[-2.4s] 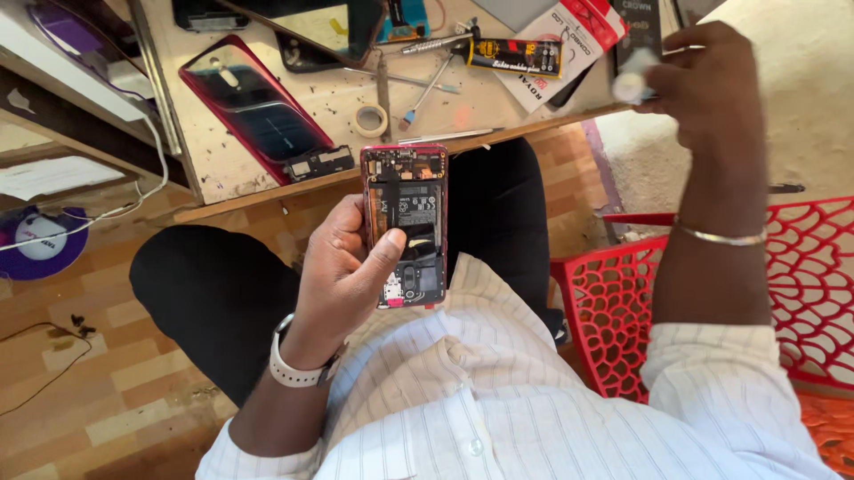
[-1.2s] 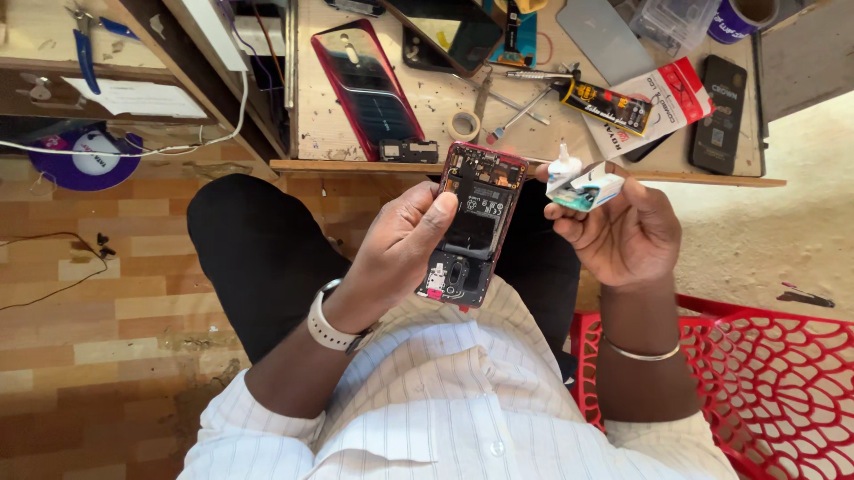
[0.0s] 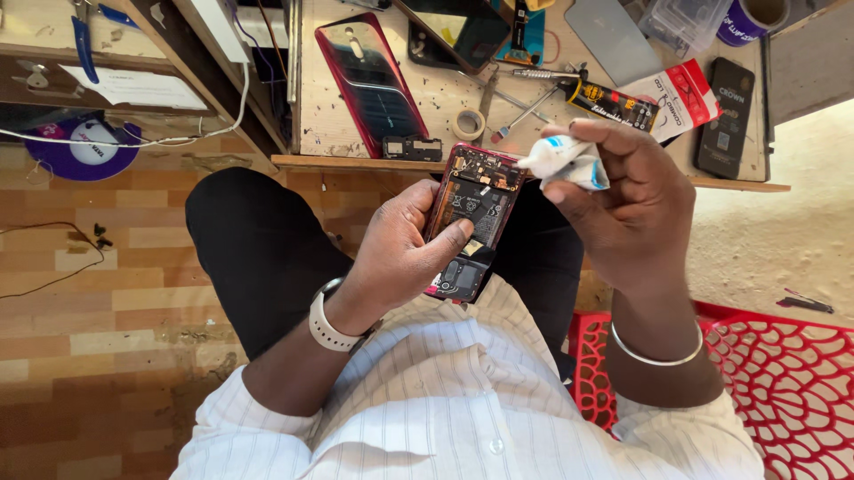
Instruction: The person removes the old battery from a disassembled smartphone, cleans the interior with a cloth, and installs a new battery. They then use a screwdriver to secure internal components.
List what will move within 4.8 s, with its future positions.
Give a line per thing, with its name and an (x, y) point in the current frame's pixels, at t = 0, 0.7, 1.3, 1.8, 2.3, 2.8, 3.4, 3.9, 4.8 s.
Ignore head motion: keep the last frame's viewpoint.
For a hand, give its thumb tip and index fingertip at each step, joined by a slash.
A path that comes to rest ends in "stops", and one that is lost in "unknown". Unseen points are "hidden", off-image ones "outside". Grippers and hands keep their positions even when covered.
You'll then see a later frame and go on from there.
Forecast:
white and blue glue tube: (566, 160) (509, 162) (503, 169) stops
left hand: (472, 227)/(469, 213) (467, 227)/(459, 219) stops
right hand: (551, 186)/(578, 122) (494, 181)/(519, 143) (485, 181)/(506, 150) (484, 180)/(506, 156) stops

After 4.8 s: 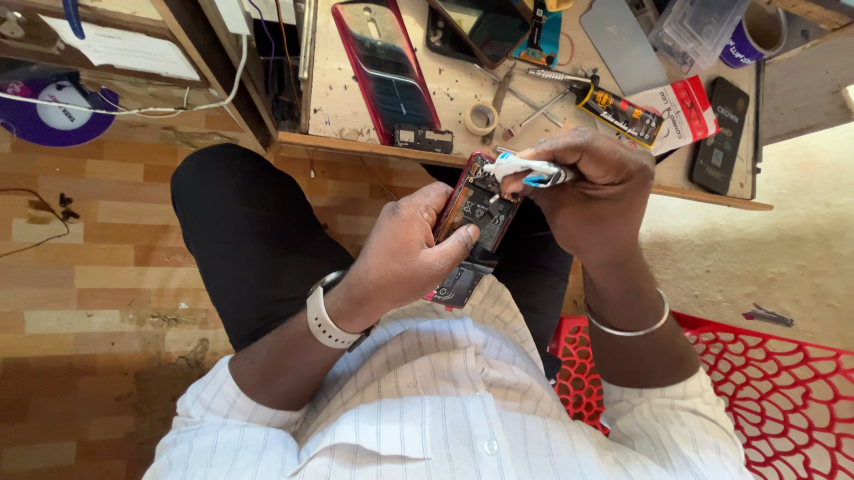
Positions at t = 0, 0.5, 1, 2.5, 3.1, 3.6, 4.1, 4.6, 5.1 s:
disassembled red smartphone: (476, 229) (477, 229) (479, 219) (503, 230) (507, 229) (517, 224) (588, 185) (558, 153) (536, 130)
white and blue glue tube: (528, 169) (599, 118) (592, 51) stops
left hand: (475, 232)/(464, 219) (475, 227)/(465, 219) (479, 223)/(480, 204) (463, 205)/(465, 194) (477, 206)/(468, 196) (486, 200)/(478, 192) (555, 153)/(547, 146) (525, 116)/(521, 102) (500, 100)/(500, 80)
right hand: (506, 174)/(527, 160) (571, 136)/(605, 104) (548, 155)/(603, 98) (493, 233)/(520, 188) (497, 236)/(530, 188) (504, 234)/(541, 186) (559, 195)/(621, 150) (536, 166)/(589, 117) (522, 147)/(566, 96)

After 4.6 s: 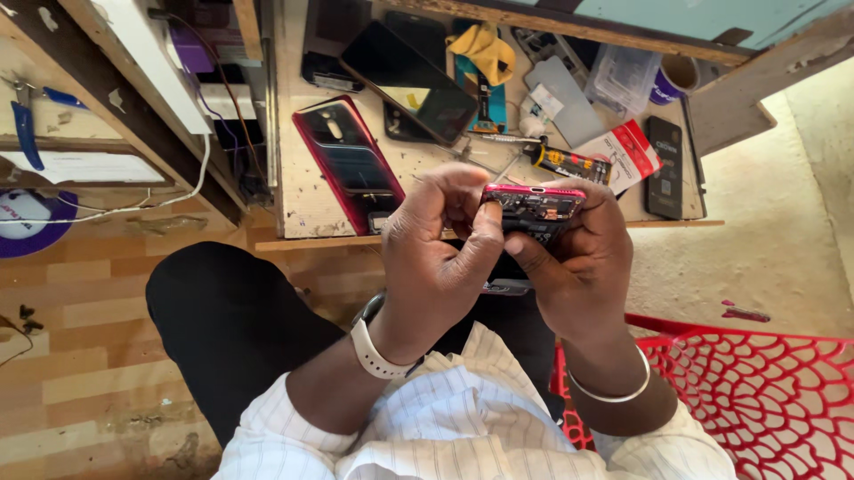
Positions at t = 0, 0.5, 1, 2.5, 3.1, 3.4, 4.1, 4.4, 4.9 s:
disassembled red smartphone: (526, 229) (503, 213) (494, 216) (488, 227) (483, 223) (483, 223) (485, 219) (487, 218) (494, 220)
left hand: (491, 203)/(485, 191) (466, 195)/(463, 176) (454, 195)/(448, 181) (450, 211)/(452, 194) (449, 207)/(440, 192) (448, 210)/(441, 192) (457, 220)/(450, 200) (457, 226)/(452, 202) (460, 234)/(453, 214)
right hand: (508, 239)/(547, 191) (492, 226)/(523, 175) (483, 231)/(513, 171) (480, 220)/(505, 168) (470, 226)/(496, 165) (472, 224)/(494, 166) (476, 224)/(494, 169) (479, 229)/(495, 171) (478, 236)/(498, 172)

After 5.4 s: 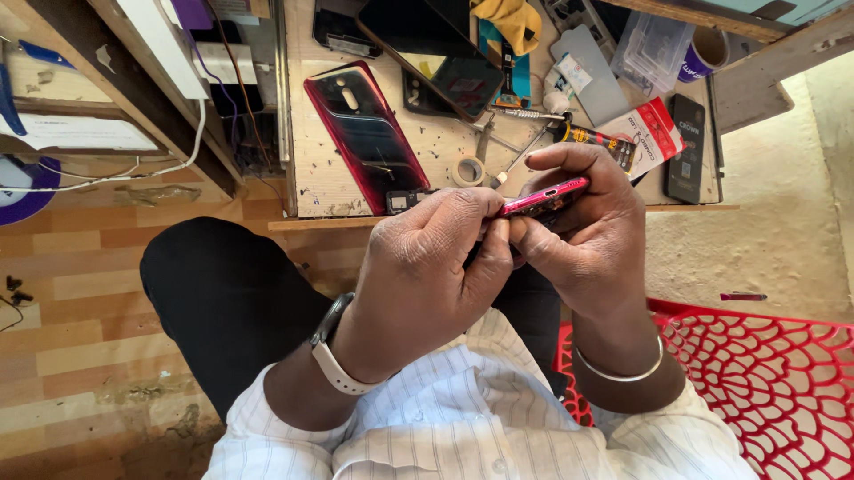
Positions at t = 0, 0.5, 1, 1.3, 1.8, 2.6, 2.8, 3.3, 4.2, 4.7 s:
disassembled red smartphone: (538, 207) (545, 202) (535, 207) (541, 212) (562, 222) (585, 253) (581, 251) (576, 248) (526, 239) (513, 253)
left hand: (503, 223)/(495, 201) (512, 229)/(513, 197) (496, 222)/(493, 203) (501, 225)/(495, 207) (518, 240)/(517, 214) (540, 279)/(537, 245) (546, 277)/(538, 243) (536, 281)/(534, 247) (510, 260)/(503, 248) (514, 239)/(495, 231)
right hand: (511, 224)/(536, 163) (537, 221)/(553, 181) (516, 231)/(538, 191) (516, 236)/(544, 193) (528, 248)/(566, 213) (545, 282)/(596, 231) (540, 281)/(589, 230) (544, 278)/(583, 236) (538, 214)/(549, 174) (518, 194)/(521, 174)

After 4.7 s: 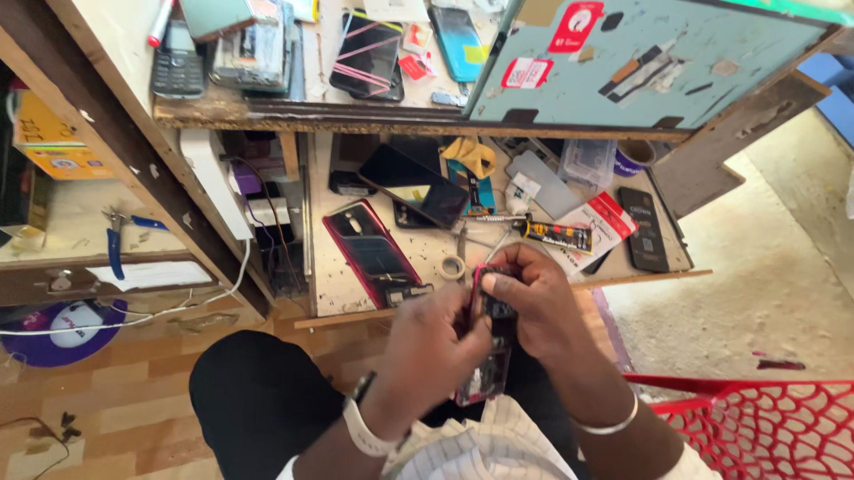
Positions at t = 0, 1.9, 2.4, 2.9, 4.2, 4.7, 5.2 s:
disassembled red smartphone: (491, 331) (500, 224) (500, 223) (501, 219) (500, 221) (494, 223) (503, 211)
purple phone wrapped in rubber bands: (367, 56) (352, 68) (394, 131) (453, 262) hidden hidden hidden
left hand: (485, 317)/(470, 313) (338, 17)/(338, 57) (269, 101)/(324, 116) (381, 235)/(393, 211) unknown
right hand: (489, 282)/(491, 267) (503, 247)/(494, 234) (504, 244)/(493, 229) (504, 239)/(491, 228) (504, 242)/(493, 231) (502, 245)/(491, 235) (505, 233)/(496, 223)

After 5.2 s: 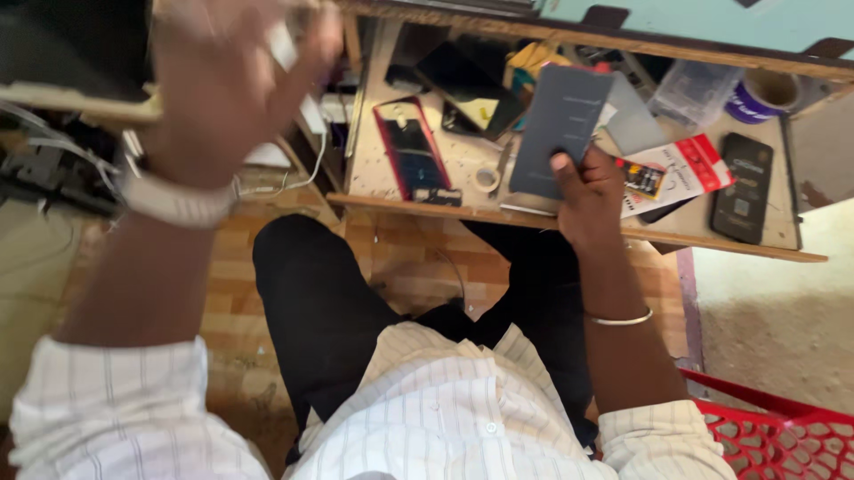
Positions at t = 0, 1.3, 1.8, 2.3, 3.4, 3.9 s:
disassembled red smartphone: (560, 131) hidden hidden (539, 105) (571, 71) (568, 76)
left hand: (330, 89)/(311, 79) outside outside outside outside outside

